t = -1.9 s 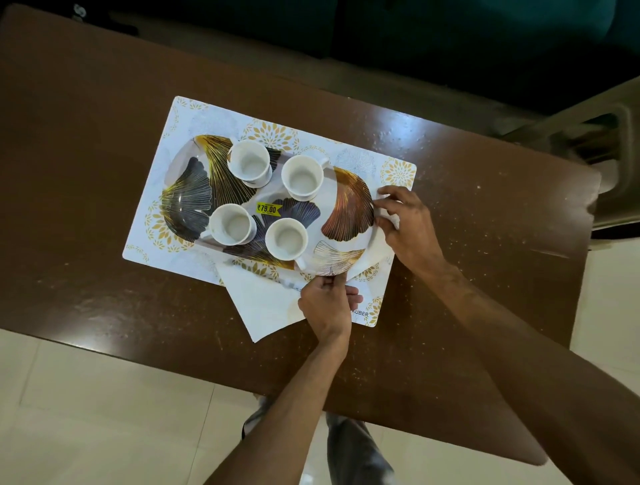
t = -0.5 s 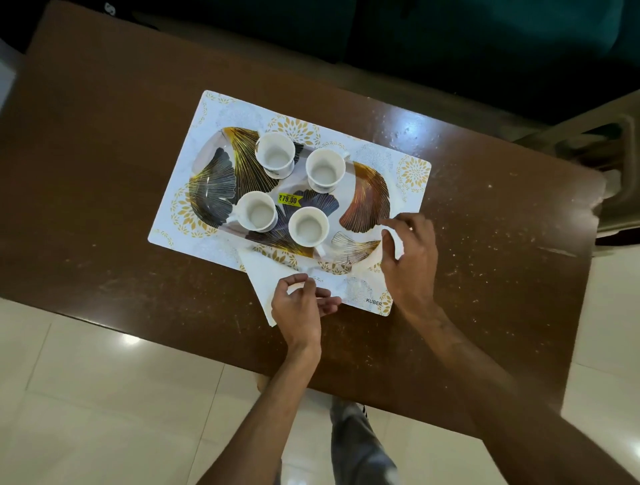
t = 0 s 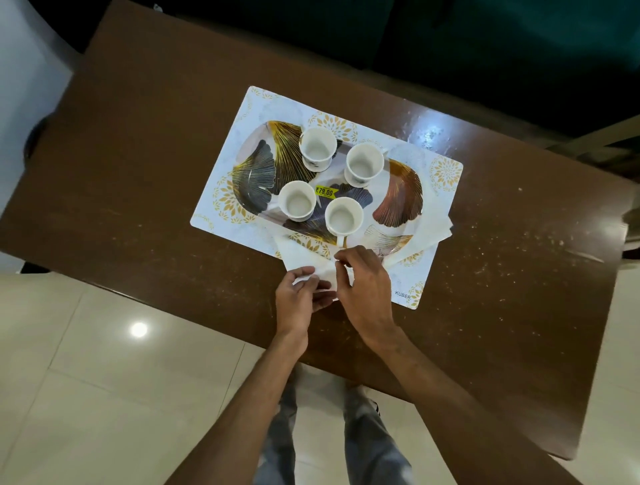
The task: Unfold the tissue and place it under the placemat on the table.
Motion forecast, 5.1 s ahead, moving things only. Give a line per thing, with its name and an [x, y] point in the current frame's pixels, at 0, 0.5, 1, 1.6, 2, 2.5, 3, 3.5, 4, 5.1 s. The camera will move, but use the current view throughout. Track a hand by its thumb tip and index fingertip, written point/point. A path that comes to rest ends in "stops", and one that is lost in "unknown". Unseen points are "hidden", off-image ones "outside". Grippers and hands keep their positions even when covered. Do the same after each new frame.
white folded tissue: [305, 262] [303, 280] [228, 256] [202, 154] [214, 145] [222, 153] [224, 158] [227, 161] [226, 162] [227, 153]
left hand: [315, 276]/[315, 268] [292, 270]/[284, 250] [226, 236]/[225, 226] [205, 145]/[208, 126] [218, 136]/[227, 113] [223, 156]/[242, 135] [228, 173]/[244, 134] [228, 176]/[239, 142] [223, 180]/[241, 130] [219, 185]/[231, 146]
right hand: [338, 266]/[337, 258] [326, 284]/[329, 274] [262, 262]/[265, 251] [210, 188]/[225, 171] [198, 216]/[214, 176] [195, 217]/[223, 173] [198, 234]/[224, 192] [204, 236]/[226, 199] [204, 231]/[225, 197] [259, 221]/[279, 204]

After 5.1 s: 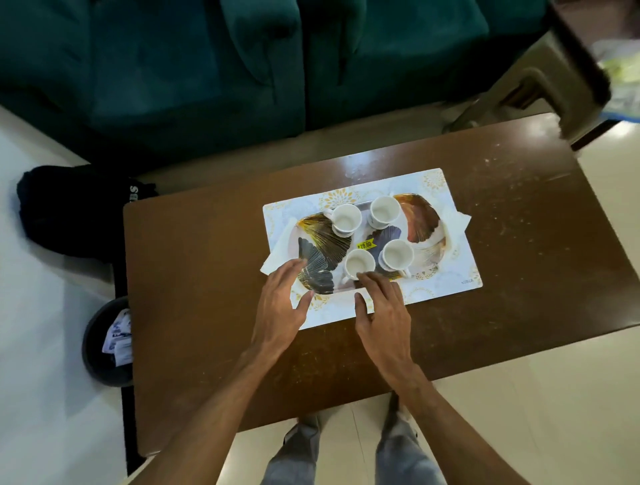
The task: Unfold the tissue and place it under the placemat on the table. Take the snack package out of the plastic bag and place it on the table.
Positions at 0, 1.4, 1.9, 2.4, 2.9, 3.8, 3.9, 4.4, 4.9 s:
clear zip bag with blue seal: [620, 80] [620, 80] [620, 80] [620, 80] [625, 92] outside outside outside [581, 336]
left hand: [312, 291]/[304, 259] [626, 172]/[613, 139] outside outside outside/[606, 83] outside outside outside outside
right hand: [356, 297]/[360, 277] outside outside outside outside outside outside outside outside

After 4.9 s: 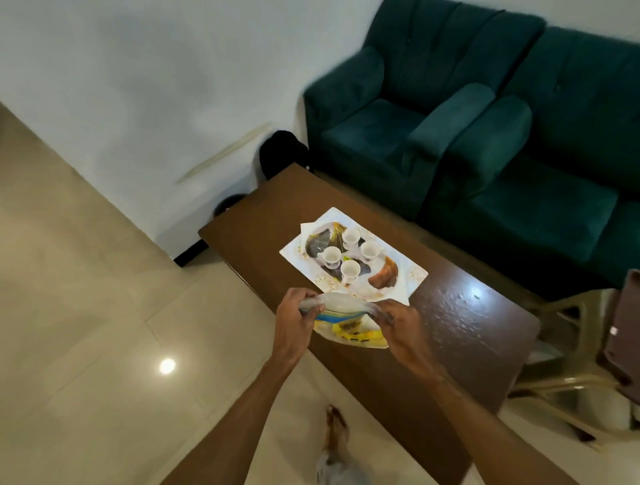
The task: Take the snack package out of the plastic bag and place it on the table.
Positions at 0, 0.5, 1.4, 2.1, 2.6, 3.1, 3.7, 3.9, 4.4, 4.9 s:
clear zip bag with blue seal: [346, 319] [312, 279] [308, 279] [311, 278] [309, 275] [310, 282] [309, 281] [302, 278] [298, 290] [301, 288]
left hand: [321, 306]/[317, 299] [294, 262]/[293, 254] [307, 268]/[306, 270] [308, 263]/[310, 262] [307, 266]/[308, 264] [288, 262]/[291, 261] [288, 268]/[293, 260] [291, 267]/[295, 263] [285, 274]/[288, 263] [284, 270]/[289, 261]
right hand: [370, 310]/[369, 305] [326, 277]/[328, 278] [312, 276]/[326, 274] [314, 265]/[312, 267] [315, 270]/[315, 273] [340, 274]/[338, 275] [340, 273]/[343, 268] [307, 271]/[303, 264] [296, 288]/[303, 284] [304, 284]/[312, 279]

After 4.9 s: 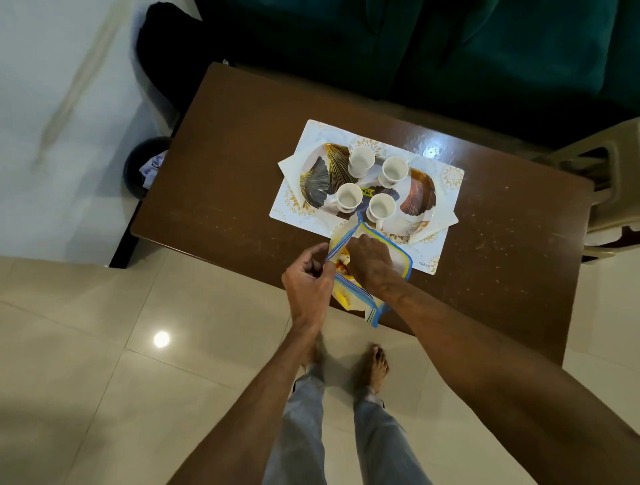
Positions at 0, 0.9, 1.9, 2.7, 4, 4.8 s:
clear zip bag with blue seal: [362, 275] [383, 264] [372, 258] [364, 270] [391, 261] [382, 249]
yellow Zoff soya chunks packet: [345, 265] [505, 213] [452, 250] stops
yellow Zoff soya chunks packet: hidden [372, 271] [361, 255] [346, 245] [429, 258] [448, 261]
left hand: [330, 263]/[329, 245] [362, 245]/[362, 253] [336, 246]/[335, 224] [336, 247]/[336, 225] [361, 241]/[358, 221] [357, 245]/[354, 227]
right hand: [348, 259]/[352, 246] [554, 210]/[536, 198] [367, 259]/[373, 233] [346, 245]/[348, 244] [433, 283]/[435, 250] [401, 277]/[409, 257]

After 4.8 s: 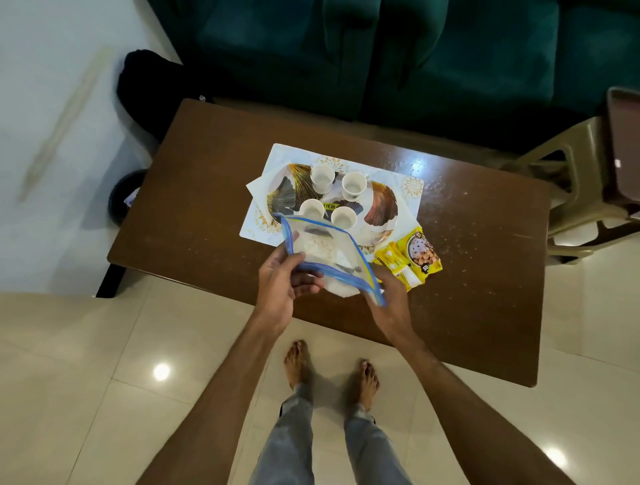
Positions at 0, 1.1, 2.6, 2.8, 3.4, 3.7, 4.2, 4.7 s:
clear zip bag with blue seal: [332, 257] [92, 245] [139, 195] [159, 202] [132, 188] stops
left hand: [304, 254]/[302, 238] outside/[5, 250] [119, 204]/[109, 191] [139, 212]/[136, 200] [101, 197]/[92, 183] [76, 184]/[65, 168] [33, 125]/[12, 82] [207, 178]/[201, 130]
right hand: [355, 283]/[363, 264] [90, 227]/[77, 213] [125, 194]/[138, 191] [143, 205]/[151, 202] [129, 193]/[137, 184] [90, 172]/[106, 157] [90, 128]/[101, 88] [273, 182]/[287, 148]

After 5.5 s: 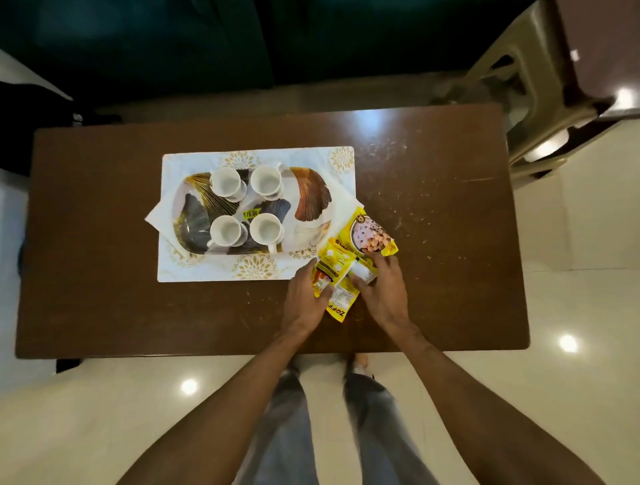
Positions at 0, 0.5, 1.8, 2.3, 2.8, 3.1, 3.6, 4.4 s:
yellow Zoff soya chunks packet: [341, 279] [340, 261] [318, 234] [318, 222] [324, 204] [321, 208] [314, 205] [320, 207]
left hand: [333, 286]/[315, 260] [333, 266]/[317, 242] [308, 235]/[306, 221] [304, 213]/[295, 198] [285, 209]/[281, 198] [320, 242]/[311, 209] [329, 250]/[308, 210] [348, 262]/[334, 237]
right hand: [352, 277]/[367, 253] [358, 270]/[363, 257] [326, 224]/[336, 206] [324, 204]/[326, 199] [338, 186]/[337, 181] [327, 189]/[337, 179] [316, 206]/[311, 183] [380, 245]/[398, 232]

